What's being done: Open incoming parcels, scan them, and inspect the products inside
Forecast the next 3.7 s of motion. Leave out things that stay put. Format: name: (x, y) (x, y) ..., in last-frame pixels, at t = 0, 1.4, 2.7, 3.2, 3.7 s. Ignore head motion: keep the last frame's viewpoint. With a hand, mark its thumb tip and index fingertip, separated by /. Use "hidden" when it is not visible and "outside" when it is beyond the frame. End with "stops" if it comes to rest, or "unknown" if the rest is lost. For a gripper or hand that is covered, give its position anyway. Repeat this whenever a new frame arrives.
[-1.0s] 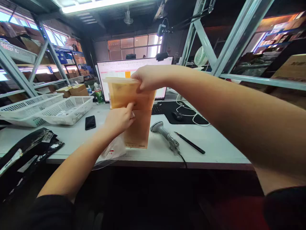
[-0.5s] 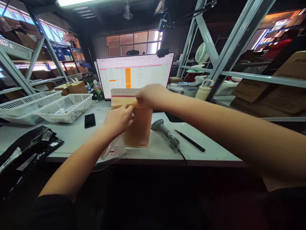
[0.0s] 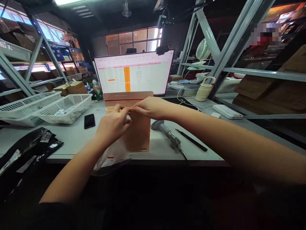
brown paper envelope: (134, 124) (116, 111) hidden hidden hidden
clear plastic bag with red label: (113, 157) (97, 194) hidden hidden (124, 127)
left hand: (127, 119)/(128, 110) (48, 153)/(67, 147) unknown
right hand: (133, 110)/(131, 112) (125, 120)/(122, 112) unknown

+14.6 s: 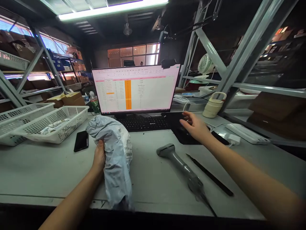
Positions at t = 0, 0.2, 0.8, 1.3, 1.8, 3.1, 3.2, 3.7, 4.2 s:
grey plastic mailer with barcode label: hidden (117, 150) (118, 175) (116, 173) (135, 178) (134, 185) (135, 185) (123, 191) (124, 189)
thin black knife: (210, 175) (210, 175) (210, 175) (210, 175) (210, 175) (201, 172) (204, 161) hidden hidden
right hand: (179, 122)/(179, 114) (147, 157)/(143, 137) (142, 201)/(136, 166) (161, 192)/(147, 186) (148, 225)/(141, 218) (201, 170)/(195, 158) (201, 165)/(194, 157) (140, 175)/(136, 174) (162, 154)/(151, 149)

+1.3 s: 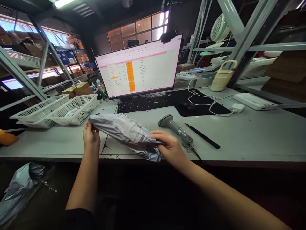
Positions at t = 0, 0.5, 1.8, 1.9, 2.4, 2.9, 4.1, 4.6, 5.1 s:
grey plastic mailer with barcode label: (125, 134) (140, 138) (140, 145) (140, 144) (132, 147) (131, 142) (129, 148) (130, 151) (132, 146)
thin black knife: (203, 136) (203, 136) (198, 135) (201, 126) hidden hidden (218, 132) stops
left hand: (92, 121)/(92, 120) (125, 139)/(123, 127) (126, 142)/(126, 142) (124, 138)/(126, 139) (127, 131)/(127, 134) (126, 133)/(125, 137) (108, 130)/(111, 129) (120, 145)/(121, 135) (113, 145)/(116, 135)
right hand: (157, 141)/(147, 138) (150, 163)/(145, 160) (198, 133)/(195, 126) (198, 129)/(193, 125) (143, 134)/(140, 135) (160, 118)/(151, 117) (150, 161)/(162, 164) (148, 144)/(145, 144) (140, 161)/(122, 143)

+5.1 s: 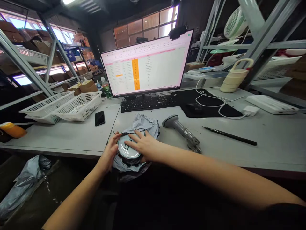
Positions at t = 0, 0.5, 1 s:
grey plastic mailer with barcode label: (135, 146) (121, 155) (114, 152)
round pale-blue product pouch: (129, 148) (141, 116) (142, 128)
left hand: (116, 144)/(119, 135) (119, 139)/(116, 129) (133, 135)/(132, 128)
right hand: (142, 161)/(125, 143) (151, 115)/(146, 116) (152, 127)/(150, 121)

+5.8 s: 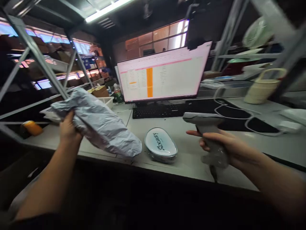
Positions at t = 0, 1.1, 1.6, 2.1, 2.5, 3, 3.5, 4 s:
grey plastic mailer with barcode label: hidden (112, 128) (111, 120) (121, 122) (127, 127) (129, 127) (127, 126) (107, 121)
grey barcode scanner: (209, 135) (149, 146) (149, 161) (146, 156) (149, 145) (151, 142) (173, 164) (194, 144)
right hand: (196, 133)/(190, 129) (147, 154)/(140, 139) (144, 176)/(139, 137) (146, 172)/(139, 139) (147, 156)/(142, 140) (148, 153)/(144, 137) (170, 182)/(157, 157) (188, 151)/(182, 135)

